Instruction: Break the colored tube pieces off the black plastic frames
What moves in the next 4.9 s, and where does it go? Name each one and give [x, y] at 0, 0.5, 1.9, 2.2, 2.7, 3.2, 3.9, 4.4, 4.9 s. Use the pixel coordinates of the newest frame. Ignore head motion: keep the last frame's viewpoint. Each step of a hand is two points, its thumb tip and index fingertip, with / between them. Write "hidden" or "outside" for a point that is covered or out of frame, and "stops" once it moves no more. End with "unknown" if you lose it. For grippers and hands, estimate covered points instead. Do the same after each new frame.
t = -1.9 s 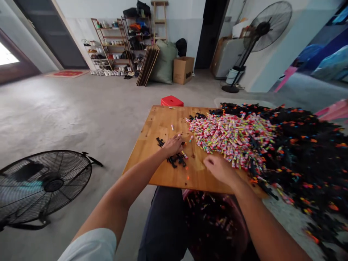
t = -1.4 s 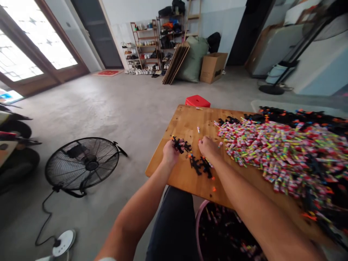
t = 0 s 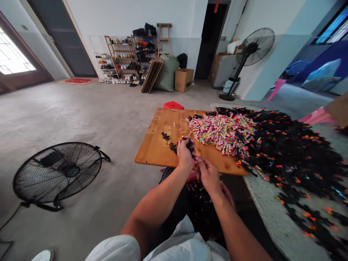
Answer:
black plastic toy gun: [191, 149] [201, 175] hidden hidden hidden hidden hidden hidden hidden
black plastic toy gun: hidden [180, 146] [186, 142] [198, 146] [209, 155] [206, 159] [209, 160] [208, 161] [209, 163]
pink and yellow tube: [197, 160] [214, 181] hidden hidden hidden hidden hidden hidden hidden
pink and yellow tube: hidden hidden [203, 152] [210, 148] [213, 156] [212, 159] [217, 161] stops
left hand: [188, 140]/[188, 139] [192, 148]/[192, 149] [185, 145]/[186, 145] [196, 144]/[199, 148] [209, 151]/[208, 156] [210, 155]/[214, 157] [212, 157]/[212, 162] [216, 170]/[210, 168] [215, 172]/[208, 169]
right hand: [198, 158]/[195, 166] [210, 180]/[212, 188] [203, 152]/[206, 154] [211, 147]/[211, 149] [214, 155]/[213, 156] [214, 160]/[211, 158] [218, 161]/[217, 161] [217, 163]/[214, 162] [216, 165]/[213, 163]

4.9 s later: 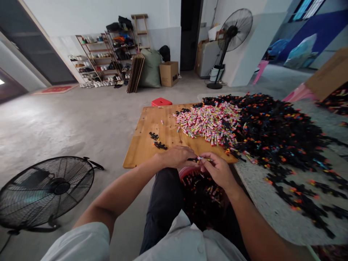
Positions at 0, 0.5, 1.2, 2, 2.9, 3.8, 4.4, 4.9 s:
black plastic toy gun: [192, 159] [192, 164] [194, 164] [193, 165] [196, 166] [199, 167] [198, 168] [196, 169]
pink and yellow tube: [201, 158] [201, 166] [202, 164] [202, 166] [204, 167] [209, 167] [208, 169] [206, 173]
left hand: [200, 167]/[194, 165] [200, 172]/[199, 172] [203, 172]/[200, 170] [201, 174]/[198, 170] [204, 176]/[198, 171] [208, 178]/[202, 174] [207, 180]/[200, 175] [205, 180]/[202, 179]
right hand: [201, 160]/[199, 158] [201, 166]/[198, 166] [202, 166]/[199, 163] [202, 167]/[200, 164] [206, 168]/[204, 165] [210, 168]/[208, 166] [207, 168]/[204, 166] [206, 174]/[202, 172]

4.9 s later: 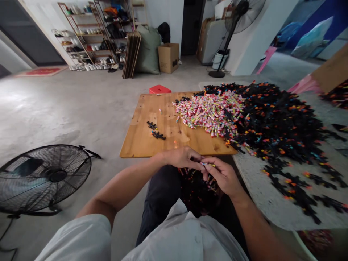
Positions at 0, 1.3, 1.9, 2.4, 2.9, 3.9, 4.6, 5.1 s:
black plastic toy gun: [159, 136] [150, 138] [164, 139] [184, 146] [188, 148] [191, 154] [192, 156] [195, 159]
pink and yellow tube: hidden [175, 121] [180, 143] [199, 143] [200, 148] [200, 151] [199, 154] [203, 156]
left hand: [206, 172]/[202, 171] [155, 158]/[161, 145] [161, 136]/[164, 138] [195, 150]/[188, 145] [192, 151]/[195, 150] [198, 157]/[199, 158] [199, 159]/[200, 158] [200, 164]/[205, 157]
right hand: [206, 165]/[201, 164] [174, 123]/[177, 126] [182, 147]/[179, 146] [201, 146]/[199, 145] [204, 149]/[200, 147] [205, 148]/[202, 152] [202, 147]/[199, 154] [204, 150]/[207, 158]

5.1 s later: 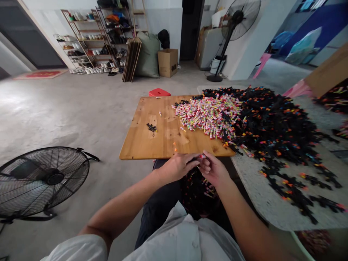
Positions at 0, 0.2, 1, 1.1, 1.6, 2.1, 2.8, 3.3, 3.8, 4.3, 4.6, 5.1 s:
black plastic toy gun: [194, 159] [193, 159] [190, 159] [190, 159] [192, 161] [193, 162] [195, 167] hidden hidden hidden hidden hidden
black plastic toy gun: [152, 128] [152, 128] [152, 128] [152, 128] [152, 128] [152, 128] [152, 128] [151, 127] [152, 128] [175, 138] [182, 140] [182, 143]
pink and yellow tube: [202, 157] [201, 158] [198, 159] [198, 159] [199, 160] [197, 160] [200, 166] hidden hidden hidden hidden hidden
pink and yellow tube: hidden hidden hidden hidden hidden hidden hidden hidden [182, 129] [183, 135] [192, 139] [194, 143]
left hand: [199, 164]/[203, 157] [198, 164]/[203, 156] [197, 163]/[199, 162] [197, 163]/[199, 162] [199, 163]/[199, 165] [198, 165]/[196, 166] [202, 170]/[202, 175] [153, 127]/[151, 125] [155, 131]/[153, 128] [178, 145]/[180, 139] [188, 142]/[190, 143] [190, 145]/[192, 145]
right hand: [203, 151]/[205, 158] [202, 153]/[204, 158] [200, 153]/[199, 159] [200, 153]/[200, 159] [200, 153]/[201, 160] [197, 153]/[198, 160] [202, 160]/[202, 167] [196, 170]/[200, 174] [181, 128]/[182, 129] [183, 135]/[182, 136] [192, 138]/[190, 140] [195, 142]/[193, 143]

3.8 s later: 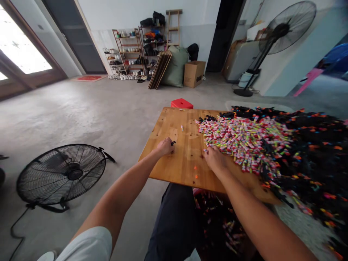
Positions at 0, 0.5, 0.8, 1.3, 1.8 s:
black plastic toy gun: [172, 144] [205, 171] [221, 185] [225, 196] [230, 203]
pink and yellow tube: [207, 152] [213, 167] [227, 178] [231, 186] [231, 190]
left hand: [175, 148]/[173, 144] [205, 178]/[207, 169] [221, 182]/[222, 180] [226, 189]/[226, 186] [233, 202]/[225, 192]
right hand: [206, 150]/[206, 151] [214, 168]/[209, 166] [230, 179]/[223, 177] [235, 188]/[229, 184] [233, 185]/[229, 187]

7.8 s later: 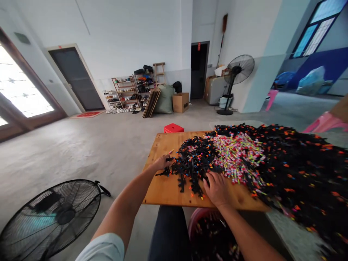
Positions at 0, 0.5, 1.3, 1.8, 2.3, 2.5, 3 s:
pink and yellow tube: [170, 152] [167, 150] [204, 197] outside [226, 244] [209, 223] outside
right hand: [206, 180]/[205, 175] [219, 217]/[219, 207] [217, 221]/[214, 217] outside [222, 241]/[217, 236] [205, 220]/[200, 211] outside/[234, 257]

